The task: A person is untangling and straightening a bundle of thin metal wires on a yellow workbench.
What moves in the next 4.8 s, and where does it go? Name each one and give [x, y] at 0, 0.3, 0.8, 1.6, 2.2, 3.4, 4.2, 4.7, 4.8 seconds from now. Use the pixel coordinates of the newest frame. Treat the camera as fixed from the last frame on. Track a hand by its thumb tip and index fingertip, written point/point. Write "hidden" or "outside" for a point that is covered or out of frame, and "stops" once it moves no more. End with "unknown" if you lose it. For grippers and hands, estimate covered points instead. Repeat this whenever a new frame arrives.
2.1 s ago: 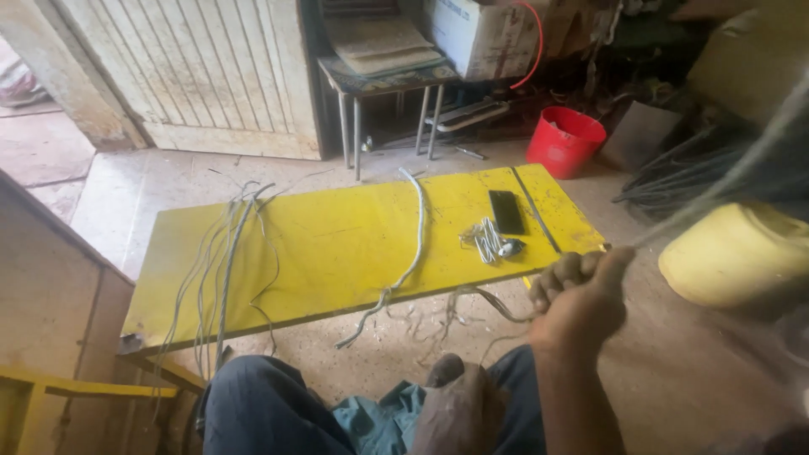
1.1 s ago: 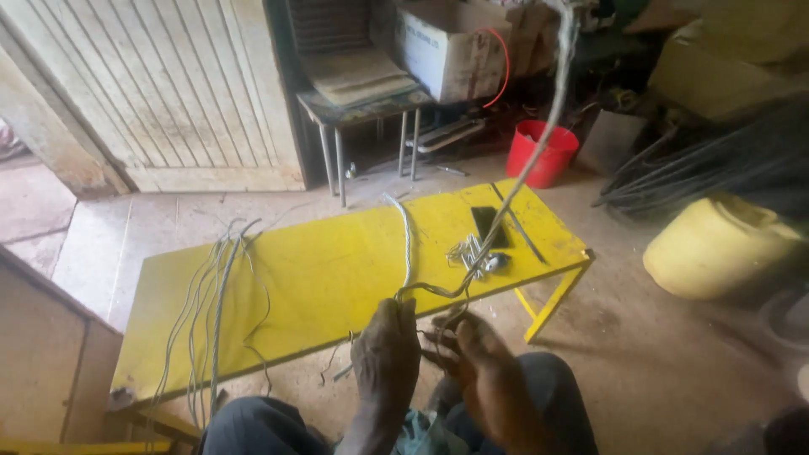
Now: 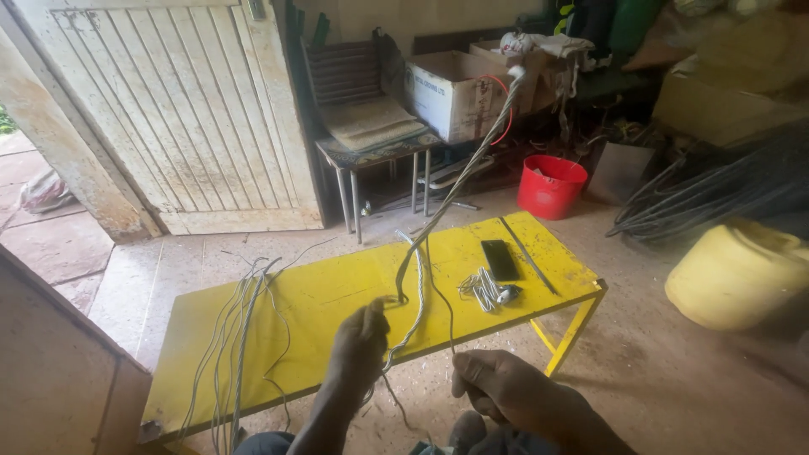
twisted metal wire bundle: [407, 259] [405, 258] [430, 232] [415, 282] [361, 256] [380, 249] [371, 254] [357, 273] [360, 280]
thin metal wire strand: [451, 329] [458, 291] [514, 261] [463, 349] [461, 321] [436, 345] [428, 354] [454, 286] [453, 290]
left hand: [380, 304]/[388, 334] [430, 340]/[419, 375] [391, 328]/[414, 327] [413, 301]/[434, 312] [434, 330]/[439, 316] [365, 298]/[378, 306] [357, 307]/[374, 317] [426, 340]/[430, 323] [393, 320]/[421, 317]
right hand: [458, 356]/[458, 393] [468, 303]/[469, 326] [539, 286]/[553, 311] [473, 377]/[453, 374] [501, 329]/[480, 335] [475, 366]/[474, 411] [471, 414]/[472, 395] [477, 315]/[493, 327] [477, 325]/[500, 345]

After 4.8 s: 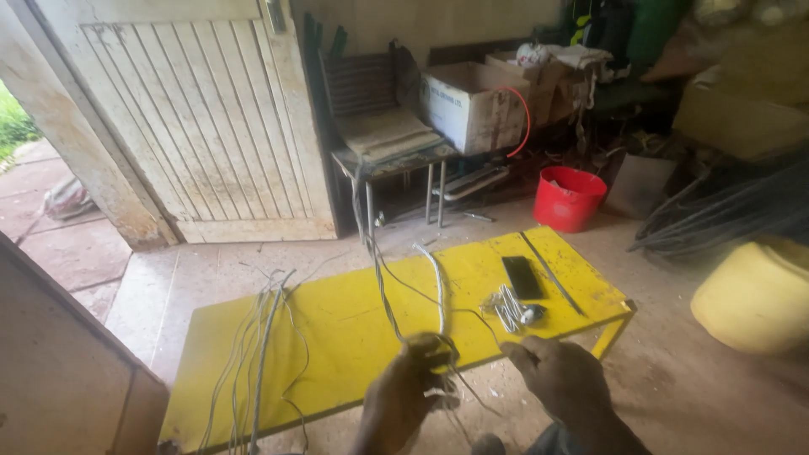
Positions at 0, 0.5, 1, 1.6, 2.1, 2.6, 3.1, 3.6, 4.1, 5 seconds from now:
twisted metal wire bundle: [386, 303] [390, 303] [383, 277] [385, 306] [380, 327] [189, 313] [156, 368] [188, 371] [348, 350] [348, 331]
thin metal wire strand: [478, 313] [489, 336] [487, 286] [491, 366] [421, 356] [359, 347] [305, 339] [262, 384] [282, 378] [282, 378]
left hand: [421, 347]/[449, 344] [402, 325]/[423, 321] [439, 347]/[462, 359] [436, 359]/[439, 397] [397, 349]/[419, 388] [179, 377]/[196, 432] [163, 408]/outside [180, 401]/[199, 452] [363, 349]/[381, 393] [357, 312]/[384, 345]
right hand: [504, 351]/[528, 374] [508, 376]/[529, 402] [547, 329]/[556, 363] [538, 385]/[533, 411] [601, 363]/[604, 385] [508, 425]/[503, 441] [317, 351]/[309, 357] [276, 397]/[286, 389] [567, 334]/[500, 328] outside

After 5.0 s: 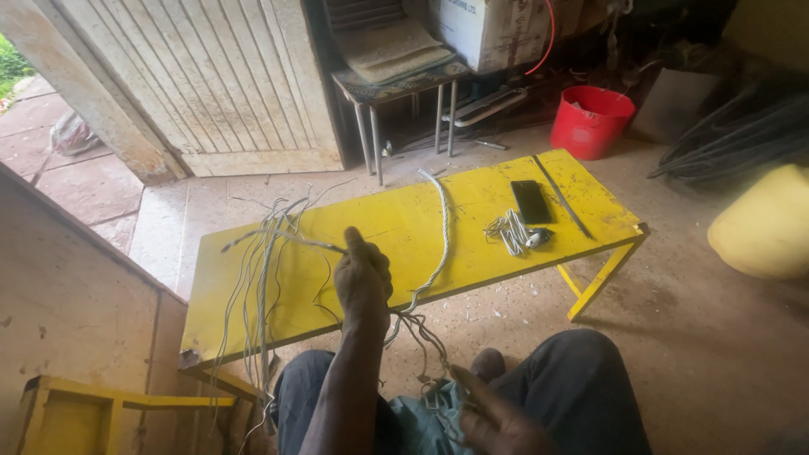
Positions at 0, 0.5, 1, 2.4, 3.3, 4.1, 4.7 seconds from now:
twisted metal wire bundle: [339, 250] [332, 242] [340, 257] [390, 230] [418, 228] [419, 232] [398, 239]
left hand: [347, 232]/[376, 264] [351, 223]/[378, 259] [359, 249]/[398, 281] [412, 230]/[458, 250] [463, 295]/[448, 269] [454, 294]/[455, 294] [425, 293]/[439, 280]
right hand: [466, 412]/[454, 370] [460, 424]/[446, 392] [459, 361]/[473, 377] [442, 396]/[445, 372] [472, 344]/[484, 334] [490, 310]/[499, 292] [490, 331]/[493, 305]

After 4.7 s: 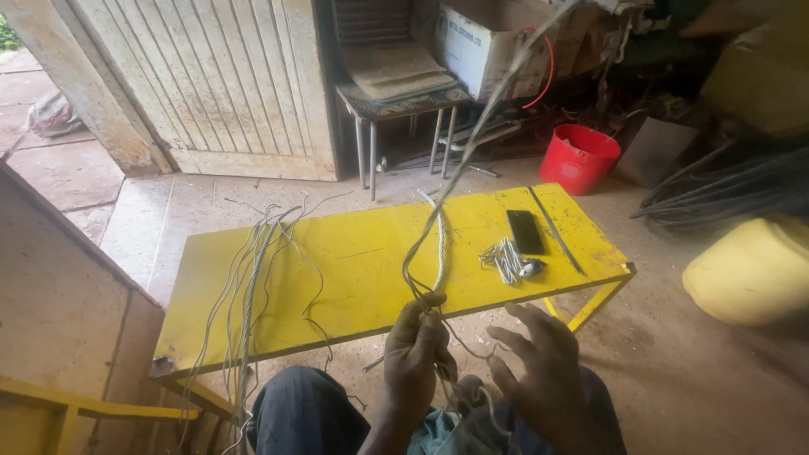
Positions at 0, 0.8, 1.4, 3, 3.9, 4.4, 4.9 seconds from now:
twisted metal wire bundle: [408, 259] [364, 263] [423, 245] [335, 271] [381, 235] [374, 236] hidden
thin metal wire strand: hidden hidden [410, 291] [451, 286] hidden hidden [364, 281]
left hand: [432, 316]/[446, 304] [368, 314]/[395, 324] [406, 320]/[425, 332] [421, 334]/[452, 344] [416, 297]/[427, 276] [421, 296]/[452, 302] [378, 307]/[389, 299]
right hand: [492, 359]/[496, 333] [492, 358]/[460, 405] [472, 344]/[462, 344] unknown

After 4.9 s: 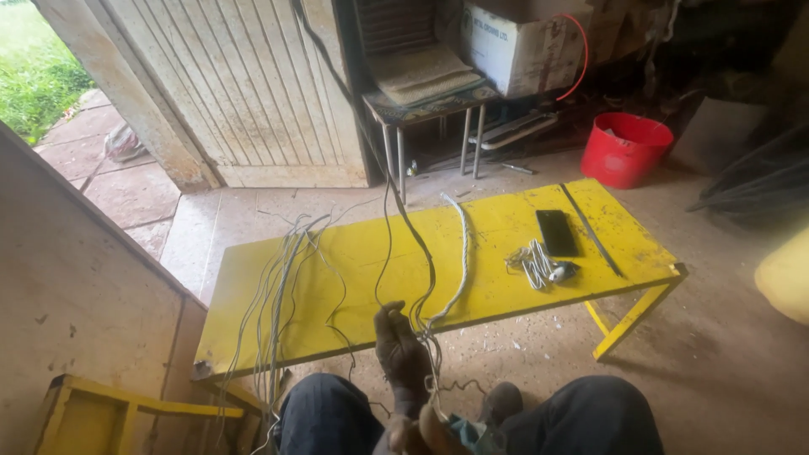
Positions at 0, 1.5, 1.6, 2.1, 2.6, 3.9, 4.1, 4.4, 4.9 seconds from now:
twisted metal wire bundle: hidden hidden hidden [366, 250] [441, 230] [413, 279] [432, 267] [445, 257] [444, 261]
thin metal wire strand: [378, 291] hidden hidden hidden [375, 286] [521, 354] [467, 335] [406, 313] [338, 288]

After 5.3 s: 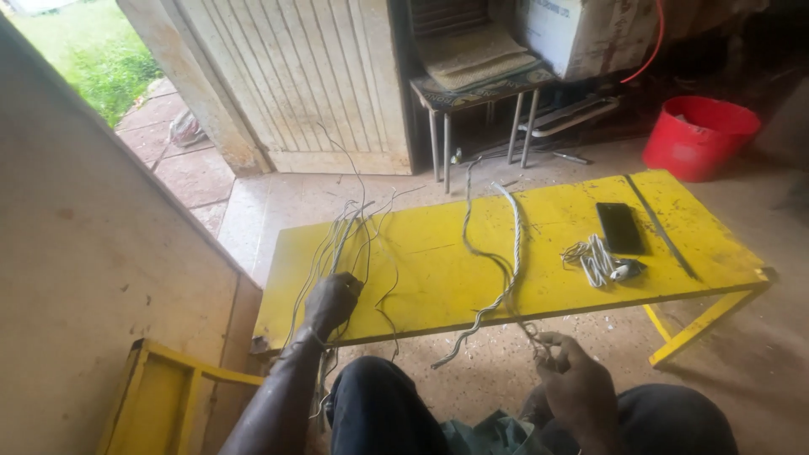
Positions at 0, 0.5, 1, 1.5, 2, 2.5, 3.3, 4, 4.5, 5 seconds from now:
twisted metal wire bundle: [493, 258] [509, 247] [578, 245] [587, 253] [561, 265] [530, 275] [546, 268] [437, 277] [449, 271] [432, 274]
thin metal wire strand: [354, 259] [365, 279] [376, 288] stops
left hand: [359, 281]/[363, 289] [317, 299]/[319, 306] [413, 342]/[416, 341] [506, 370]/[523, 389] [495, 367]/[505, 393] [476, 366]/[492, 393] [440, 353]/[457, 382] [520, 421]/[516, 441] [451, 357]/[458, 364] [458, 314]/[468, 302]
right hand: [538, 359]/[539, 342] [527, 353]/[526, 339] [517, 358]/[516, 358] [539, 352]/[525, 337] [528, 346]/[524, 344] [546, 344]/[527, 336] [573, 335]/[560, 371] [519, 397]/[514, 362] [512, 366]/[498, 388] [486, 390]/[491, 363]

